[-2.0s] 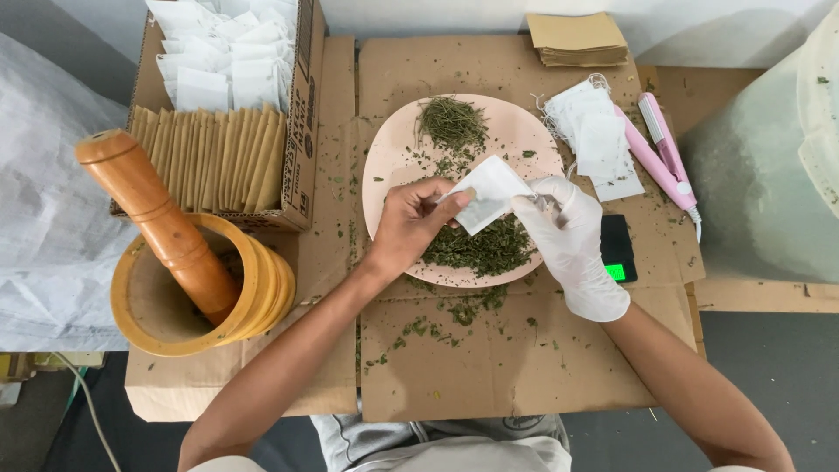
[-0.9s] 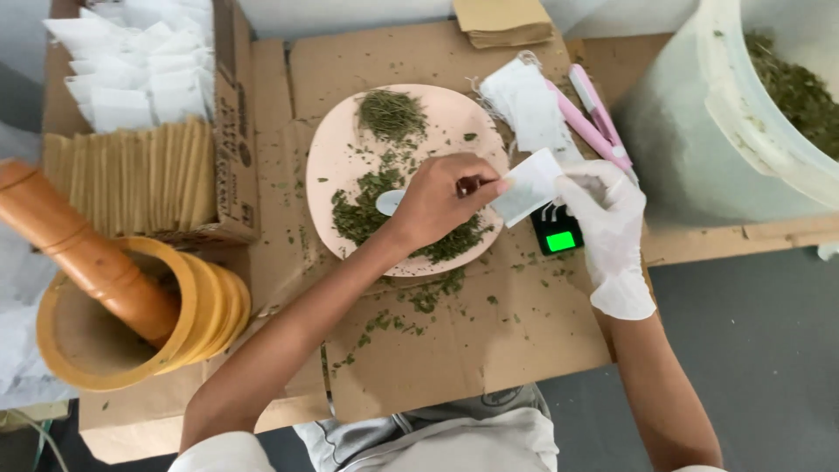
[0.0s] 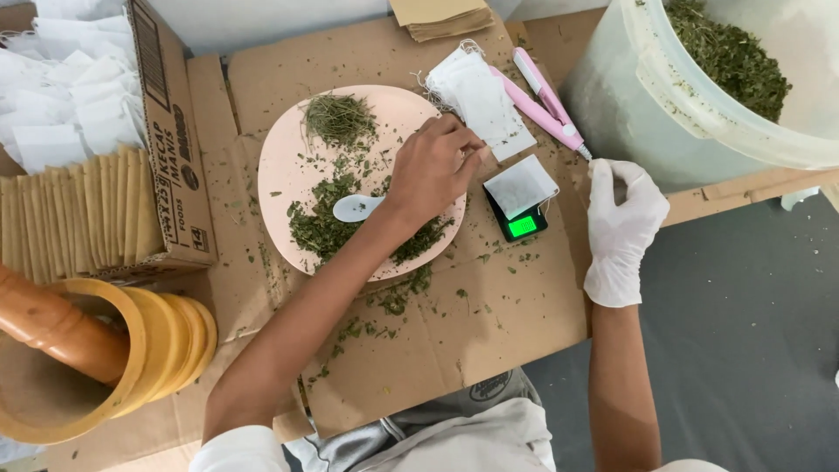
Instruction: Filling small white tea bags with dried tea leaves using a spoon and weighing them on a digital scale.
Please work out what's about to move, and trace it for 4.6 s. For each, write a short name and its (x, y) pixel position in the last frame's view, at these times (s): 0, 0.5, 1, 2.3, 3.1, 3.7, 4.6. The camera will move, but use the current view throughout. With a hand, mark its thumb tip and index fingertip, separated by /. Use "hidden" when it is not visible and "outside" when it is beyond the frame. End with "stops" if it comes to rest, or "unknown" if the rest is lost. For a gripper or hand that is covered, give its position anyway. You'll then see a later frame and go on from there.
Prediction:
filled white tea bag: (520, 186) (520, 186) (520, 186) (496, 175) (320, 174) (328, 183) (339, 187)
white plastic spoon: (368, 206) (368, 206) (368, 206) (368, 206) (352, 199) (352, 147) (350, 174)
left hand: (476, 155)/(478, 152) (476, 153)/(478, 152) (479, 154)/(478, 152) (430, 188)/(418, 125) (295, 173)/(315, 185) (315, 182)/(321, 183) (330, 188)/(332, 166)
right hand: (599, 165)/(594, 168) (594, 165)/(586, 170) (596, 165)/(588, 171) (524, 176)/(525, 176) (388, 189)/(394, 182) (414, 143)/(417, 141) (394, 165)/(393, 169)

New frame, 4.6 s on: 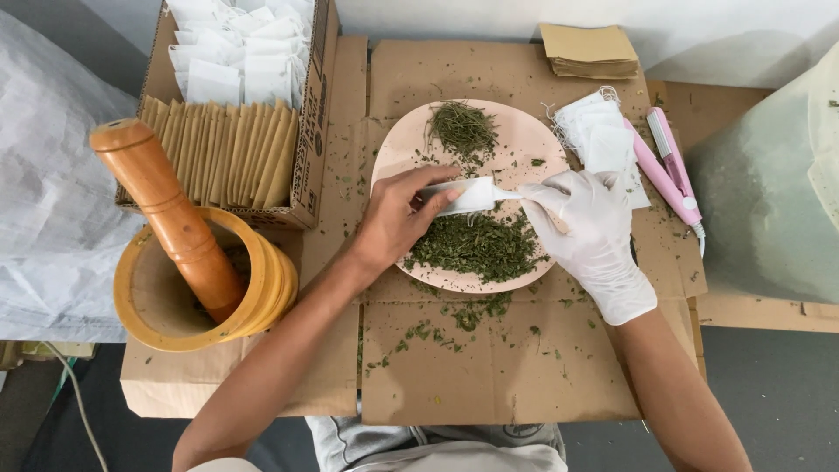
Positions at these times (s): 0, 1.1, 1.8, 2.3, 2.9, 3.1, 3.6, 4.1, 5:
filled white tea bag: (463, 197) (468, 176) (467, 175) (467, 179) (456, 168) (447, 158) (447, 134) (511, 173) (641, 242)
white plastic spoon: (506, 194) (514, 185) (515, 185) (515, 190) (523, 184) (528, 181) (504, 186) (494, 192) (478, 202)
left hand: (456, 195)/(465, 175) (444, 182)/(452, 183) (439, 178)/(448, 182) (438, 179)/(446, 183) (430, 168)/(438, 173) (420, 160)/(431, 165) (419, 162)/(425, 155) (529, 221)/(537, 192) (639, 223)/(613, 228)
right hand: (525, 192)/(523, 196) (530, 186)/(526, 183) (534, 187)/(532, 183) (528, 191)/(527, 191) (544, 185)/(540, 180) (553, 182)/(553, 177) (529, 186)/(524, 177) (551, 197)/(557, 181) (661, 250)/(677, 247)

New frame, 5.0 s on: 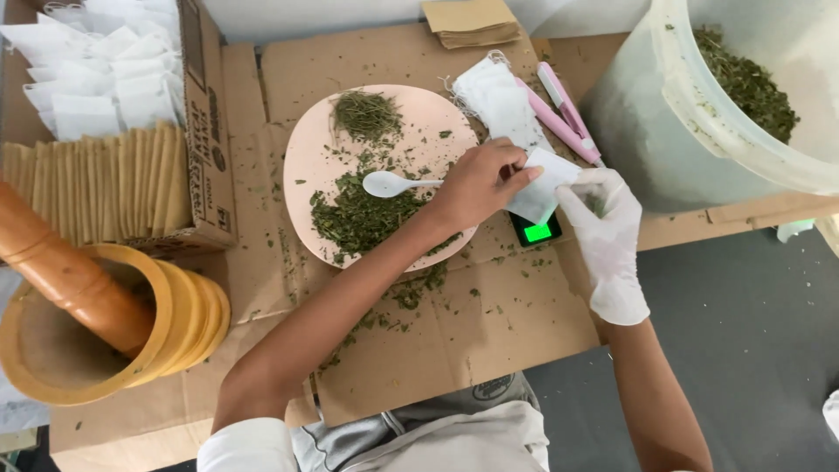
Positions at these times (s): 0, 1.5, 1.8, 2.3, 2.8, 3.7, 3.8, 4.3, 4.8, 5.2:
filled white tea bag: (541, 185) (540, 188) (540, 188) (500, 148) (317, 112) (169, 80) (148, 67) (94, 59) (109, 97) (129, 90)
left hand: (534, 167)/(515, 178) (535, 156)/(524, 145) (529, 152)/(520, 146) (459, 143)/(469, 118) (299, 99)/(310, 130) (169, 59)/(162, 62) (145, 47)/(132, 49) (65, 61)/(65, 50) (92, 98)/(82, 94) (97, 102)/(107, 96)
right hand: (561, 188)/(573, 182) (604, 196)/(603, 183) (581, 197)/(588, 187) (517, 156)/(530, 117) (347, 105)/(344, 76) (195, 63)/(196, 49) (174, 52)/(175, 38) (107, 49)/(108, 18) (123, 94)/(107, 63) (147, 78)/(130, 56)

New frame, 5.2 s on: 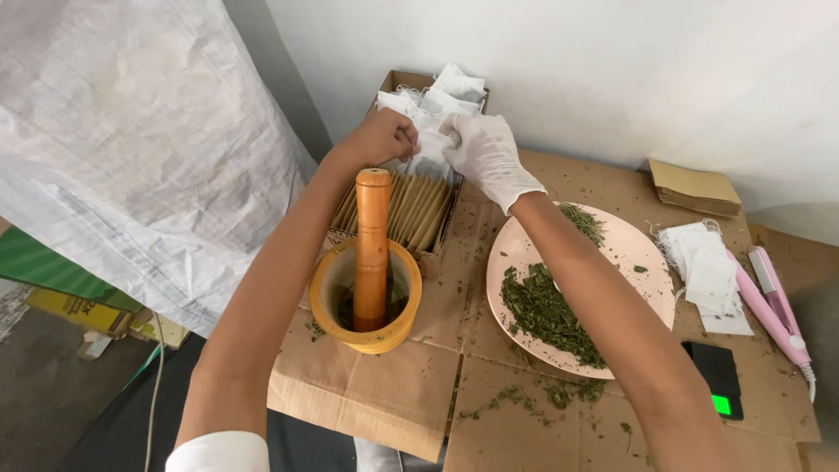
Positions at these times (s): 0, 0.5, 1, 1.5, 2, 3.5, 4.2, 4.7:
empty white tea bag: hidden hidden hidden hidden hidden (710, 258) (722, 281) (757, 274)
left hand: (412, 152)/(419, 150) (420, 162)/(413, 152) (409, 178)/(410, 171) (407, 177)/(413, 172) (408, 158)/(415, 153) (689, 262)/(706, 267) (683, 270)/(729, 255) (696, 262)/(726, 235)
right hand: (447, 148)/(443, 132) (440, 148)/(443, 127) (449, 166)/(443, 173) (455, 163)/(448, 180) (467, 133)/(458, 141) (722, 270)/(732, 273) (732, 283)/(731, 272) (781, 287)/(787, 262)

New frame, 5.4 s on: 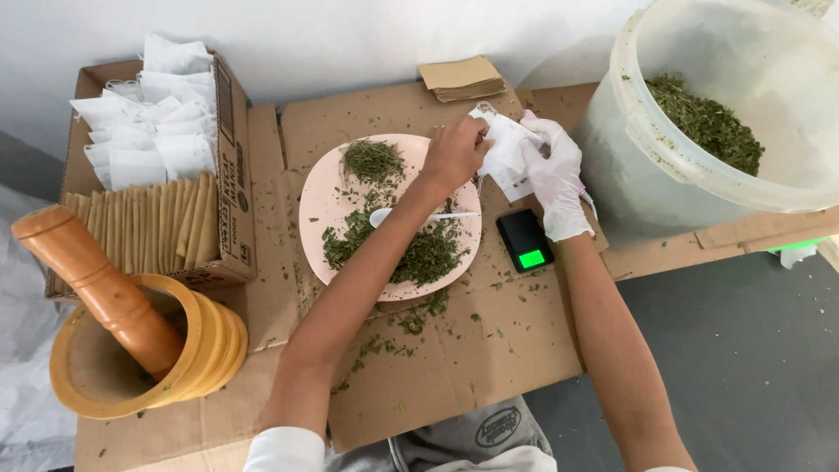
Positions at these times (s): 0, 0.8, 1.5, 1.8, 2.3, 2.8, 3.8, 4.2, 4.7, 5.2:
empty white tea bag: (507, 139) (491, 127) (356, 195) (330, 205) (344, 217) (338, 207) (345, 209) (332, 216) (339, 223) (322, 198)
left hand: (490, 145)/(487, 139) (474, 122)/(469, 134) (355, 212)/(350, 223) (330, 213)/(327, 232) (303, 223)/(308, 184) (323, 209)/(327, 211) (343, 219)/(336, 220) (302, 199)/(339, 191) (342, 213)/(347, 212) (361, 240)/(360, 236)
right hand: (522, 139)/(523, 120) (529, 126)/(533, 111) (373, 223)/(371, 202) (335, 224)/(338, 200) (350, 209)/(353, 214) (352, 202)/(352, 175) (348, 213)/(355, 214) (357, 204)/(362, 211) (345, 233)/(337, 221) (336, 220)/(330, 217)

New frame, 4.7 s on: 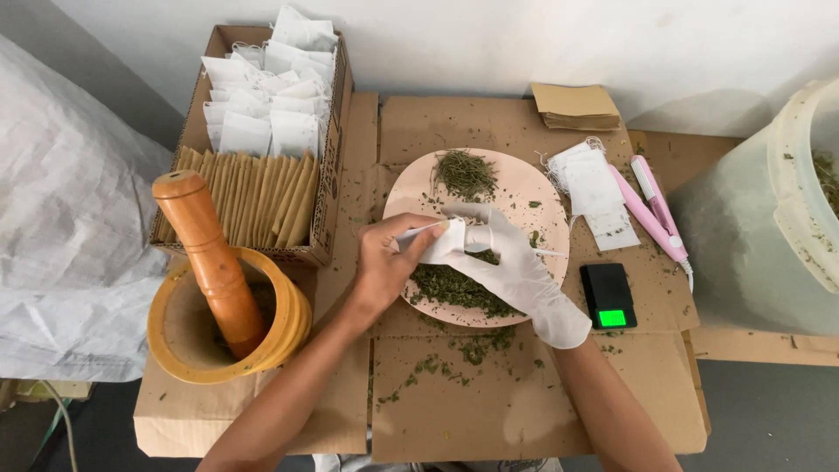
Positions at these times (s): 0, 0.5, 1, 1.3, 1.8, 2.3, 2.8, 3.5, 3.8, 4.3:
empty white tea bag: (439, 243) (429, 214) (443, 221) (440, 237) (446, 248) (452, 217) (459, 225) (449, 244) (443, 241) (430, 229)
left hand: (442, 232)/(447, 232) (453, 262)/(453, 259) (452, 240)/(458, 233) (435, 222)/(441, 225) (452, 224)/(453, 230) (449, 237)/(449, 234) (464, 258)/(443, 196) (459, 261)/(454, 226) (453, 254)/(447, 223) (447, 240)/(436, 197)
right hand: (444, 255)/(437, 240) (442, 242)/(434, 235) (449, 233)/(436, 237) (454, 237)/(444, 230) (431, 272)/(434, 219) (476, 221)/(463, 195) (496, 217)/(458, 192) (488, 227)/(436, 211) (497, 226)/(443, 214) (507, 235)/(511, 216)

